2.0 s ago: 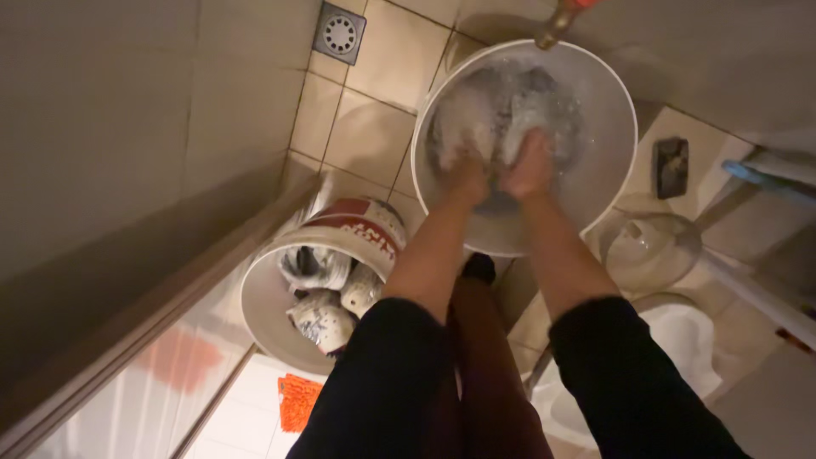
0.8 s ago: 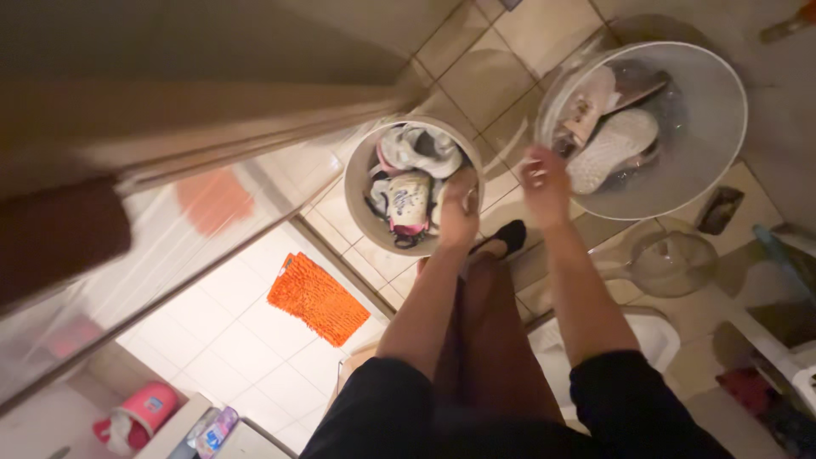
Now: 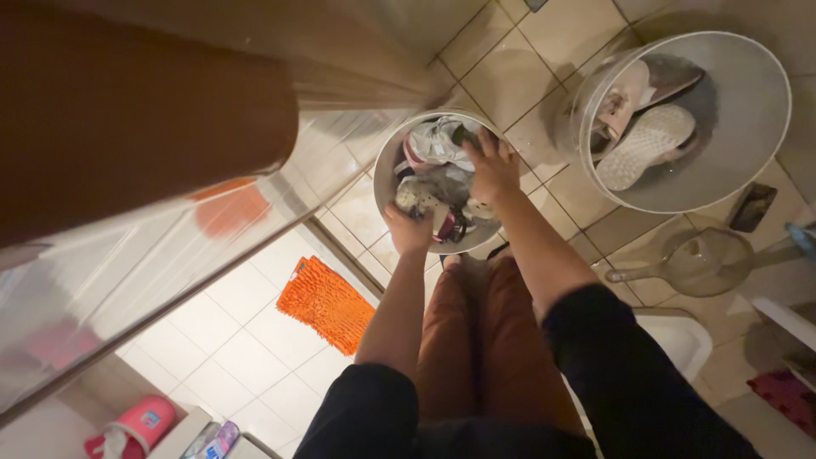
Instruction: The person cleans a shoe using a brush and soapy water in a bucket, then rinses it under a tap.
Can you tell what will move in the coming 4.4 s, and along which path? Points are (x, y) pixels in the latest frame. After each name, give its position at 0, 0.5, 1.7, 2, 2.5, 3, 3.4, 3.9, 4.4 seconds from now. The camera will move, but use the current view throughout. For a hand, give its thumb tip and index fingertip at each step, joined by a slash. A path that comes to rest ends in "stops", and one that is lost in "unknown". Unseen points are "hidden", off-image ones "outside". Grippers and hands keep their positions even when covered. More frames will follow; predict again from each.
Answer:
grey sneaker: (446, 143) (512, 148) (781, 123) (745, 122) (765, 125) (805, 121) (755, 139) outside outside
white shoe with textured sole: (645, 145) (645, 145) (727, 148) hidden hidden hidden hidden hidden hidden
translucent white bucket: (682, 124) (682, 124) (682, 124) (682, 124) (682, 124) (682, 124) (682, 124) (682, 124) (706, 141)
left hand: (432, 211)/(395, 200) (458, 189)/(446, 153) (659, 155)/(704, 118) (638, 156)/(671, 136) (653, 130)/(668, 122) (669, 185)/(642, 123) (639, 175)/(627, 133) (620, 159)/(633, 124) (626, 101)/(643, 86)
right hand: (472, 182)/(470, 144) (531, 179)/(550, 161) (643, 175)/(716, 144) (622, 182)/(667, 162) (648, 181)/(661, 172) (649, 183)/(686, 180) (630, 180)/(650, 172) (689, 200)/(696, 201) (642, 199)/(634, 205)

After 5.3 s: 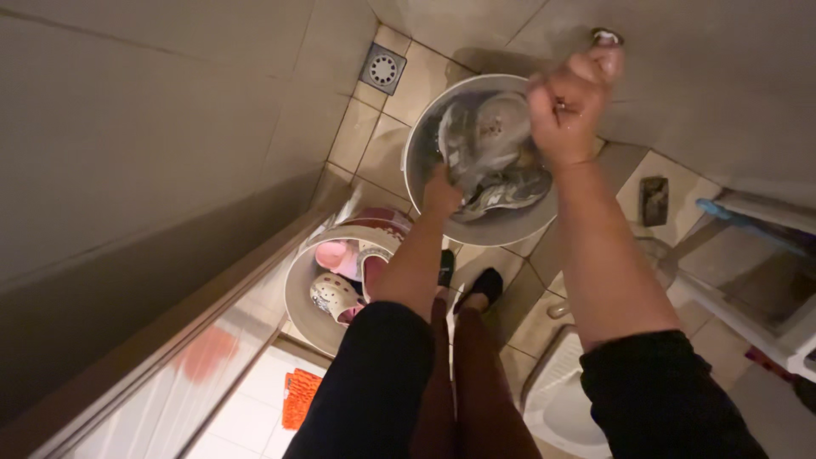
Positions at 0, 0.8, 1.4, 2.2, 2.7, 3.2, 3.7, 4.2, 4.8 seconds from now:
grey sneaker: (459, 150) (458, 207) (575, 296) outside outside outside outside outside (725, 292)
orange tap handle: (561, 102) (537, 106) (507, 65) stops
left hand: (460, 184)/(444, 163) (451, 200)/(439, 212) (502, 264)/(491, 236) (690, 413)/(723, 357) outside outside outside outside (680, 262)/(667, 244)
right hand: (537, 76)/(551, 95) (514, 96)/(531, 106) (537, 258)/(542, 250) (717, 422)/(717, 406) outside outside outside outside (685, 319)/(659, 299)

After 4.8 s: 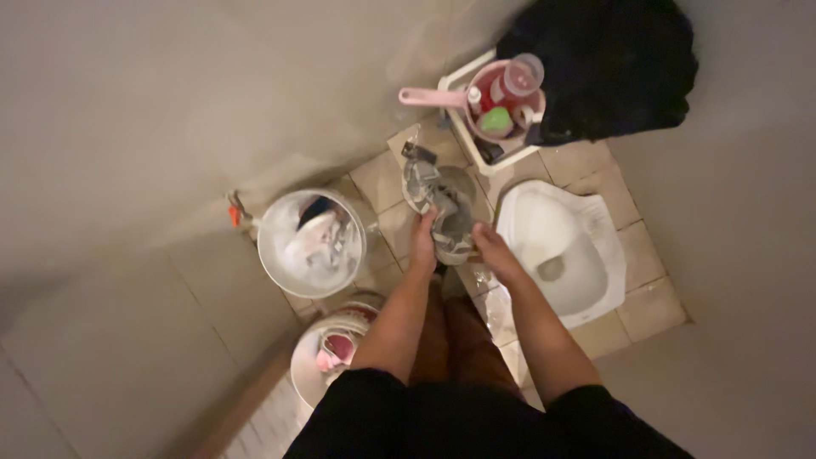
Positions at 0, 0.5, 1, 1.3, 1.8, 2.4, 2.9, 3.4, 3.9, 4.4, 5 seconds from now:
grey sneaker: (441, 210) (458, 229) (489, 203) (487, 186) (469, 234) stops
white shoe with textured sole: hidden (340, 229) (340, 229) (340, 229) (340, 229) (320, 233) (325, 234) (297, 232) (334, 293) stops
dark-soled shoe: (315, 209) (315, 209) (315, 209) (315, 209) (256, 243) (306, 260) stops
orange tap handle: (235, 214) (235, 214) (235, 214) (235, 214) (235, 214) (235, 195) (167, 210) (144, 209) (245, 278) stops
left hand: (431, 209)/(435, 200) (460, 230)/(461, 228) (490, 202)/(491, 205) (444, 210)/(448, 210) (348, 244)/(361, 243) (353, 231)/(348, 227) (380, 251)/(357, 227) (376, 238)/(357, 226) (384, 236)/(374, 227) (434, 188)/(433, 181) (440, 156)/(414, 150)
right hand: (476, 228)/(470, 226) (477, 245)/(489, 244) (496, 213)/(507, 197) (485, 207)/(506, 186) (347, 208)/(336, 186) (323, 202)/(278, 177) (297, 189)/(270, 172) (289, 172)/(281, 169) (365, 205)/(363, 187) (486, 195)/(489, 182) (534, 149)/(537, 147)

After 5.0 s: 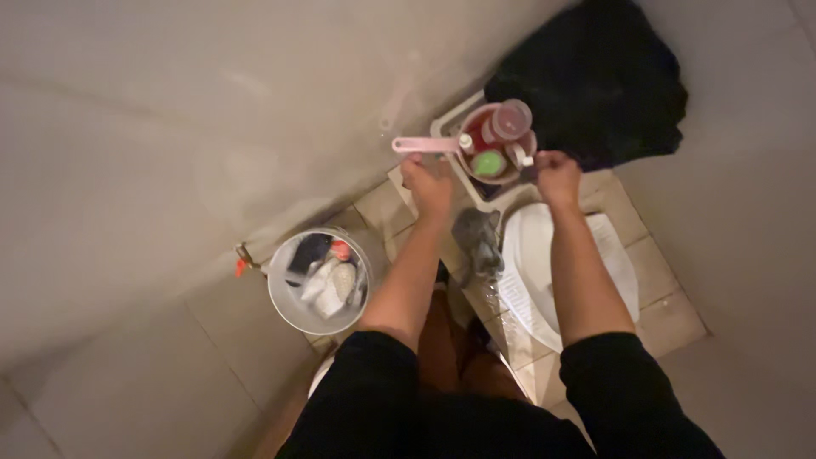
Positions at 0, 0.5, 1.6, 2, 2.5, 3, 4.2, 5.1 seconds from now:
red bottle with clear cap: (506, 122) (514, 154) (443, 153) (450, 150) (445, 156) (464, 145) (521, 120) (521, 120)
green soap sachet: hidden hidden hidden hidden hidden (532, 121) (571, 155) (520, 232)
left hand: (444, 161)/(417, 155) (465, 172)/(472, 161) (465, 174)/(435, 142) (473, 173)/(443, 145) (468, 175)/(439, 148) (486, 161)/(457, 132) (501, 161)/(497, 128) (472, 219)/(481, 221)
right hand: (538, 152)/(541, 150) (508, 173)/(519, 135) (479, 181)/(480, 166) (475, 164)/(470, 154) (485, 167)/(479, 165) (570, 127)/(557, 128) (632, 160)/(616, 154) (531, 208)/(527, 205)

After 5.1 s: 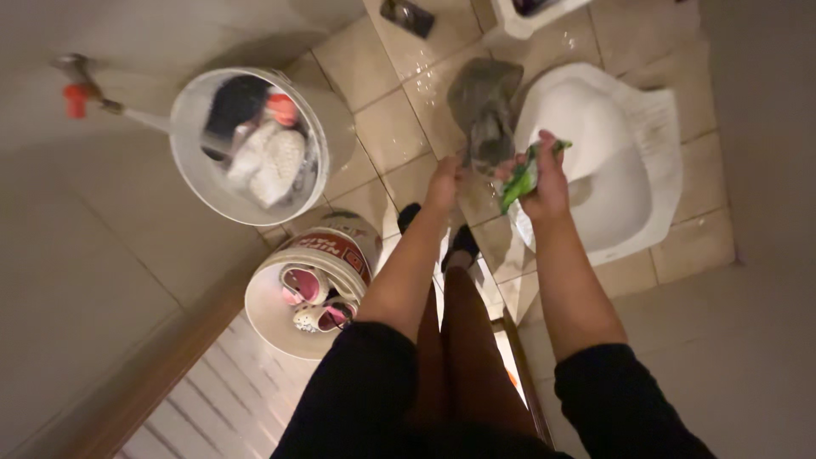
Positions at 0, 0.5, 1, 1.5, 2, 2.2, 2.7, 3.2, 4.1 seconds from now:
grey sneaker: (488, 130) (487, 148) (491, 155) (482, 137) (281, 177) (232, 216) (135, 267) outside outside
green soap sachet: (527, 175) (526, 184) (529, 210) (519, 212) (347, 250) (270, 268) (145, 299) outside outside
left hand: (462, 150)/(473, 150) (481, 159)/(462, 150) (480, 175)/(459, 141) (470, 169)/(452, 149) (297, 206)/(305, 190) (245, 249)/(254, 227) (148, 293)/(162, 270) (13, 338)/(17, 313) outside
right hand: (548, 143)/(541, 138) (541, 152)/(528, 156) (517, 190)/(532, 183) (505, 200)/(532, 187) (337, 250)/(333, 203) (247, 259)/(242, 221) (122, 312)/(155, 299) outside outside

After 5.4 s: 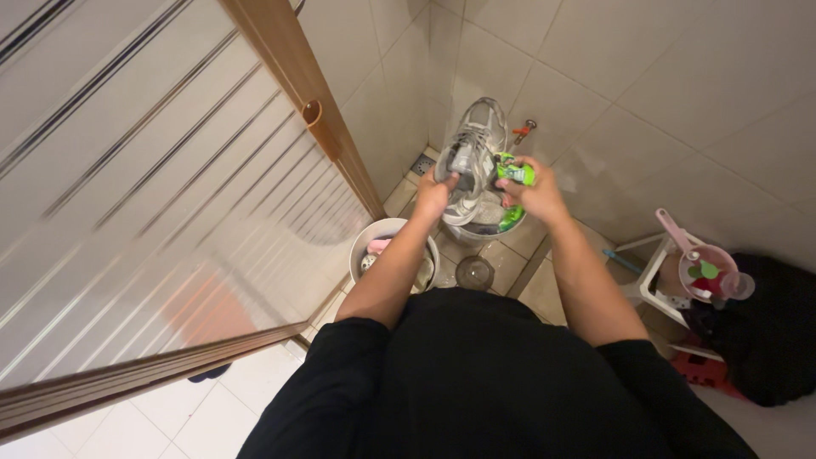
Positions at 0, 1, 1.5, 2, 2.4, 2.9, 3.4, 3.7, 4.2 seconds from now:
grey sneaker: (474, 150) (490, 174) (497, 175) (566, 286) (591, 348) (567, 353) (550, 351) (525, 362) (487, 368)
green soap sachet: (514, 182) (534, 168) (564, 203) (632, 310) (648, 379) (616, 369) (617, 359) stops
left hand: (458, 175)/(456, 165) (468, 193)/(467, 176) (470, 195)/(469, 180) (536, 281)/(544, 259) (568, 319)/(563, 323) (556, 334)/(556, 345) (536, 339)/(539, 344) (511, 352)/(514, 355) (477, 359)/(479, 360)
right hand: (502, 183)/(507, 164) (521, 160)/(530, 162) (546, 188)/(558, 199) (618, 296)/(628, 290) (627, 364)/(648, 363) (603, 363)/(612, 368) (590, 342)/(613, 335) (567, 364)/(571, 356) (512, 394)/(516, 395)

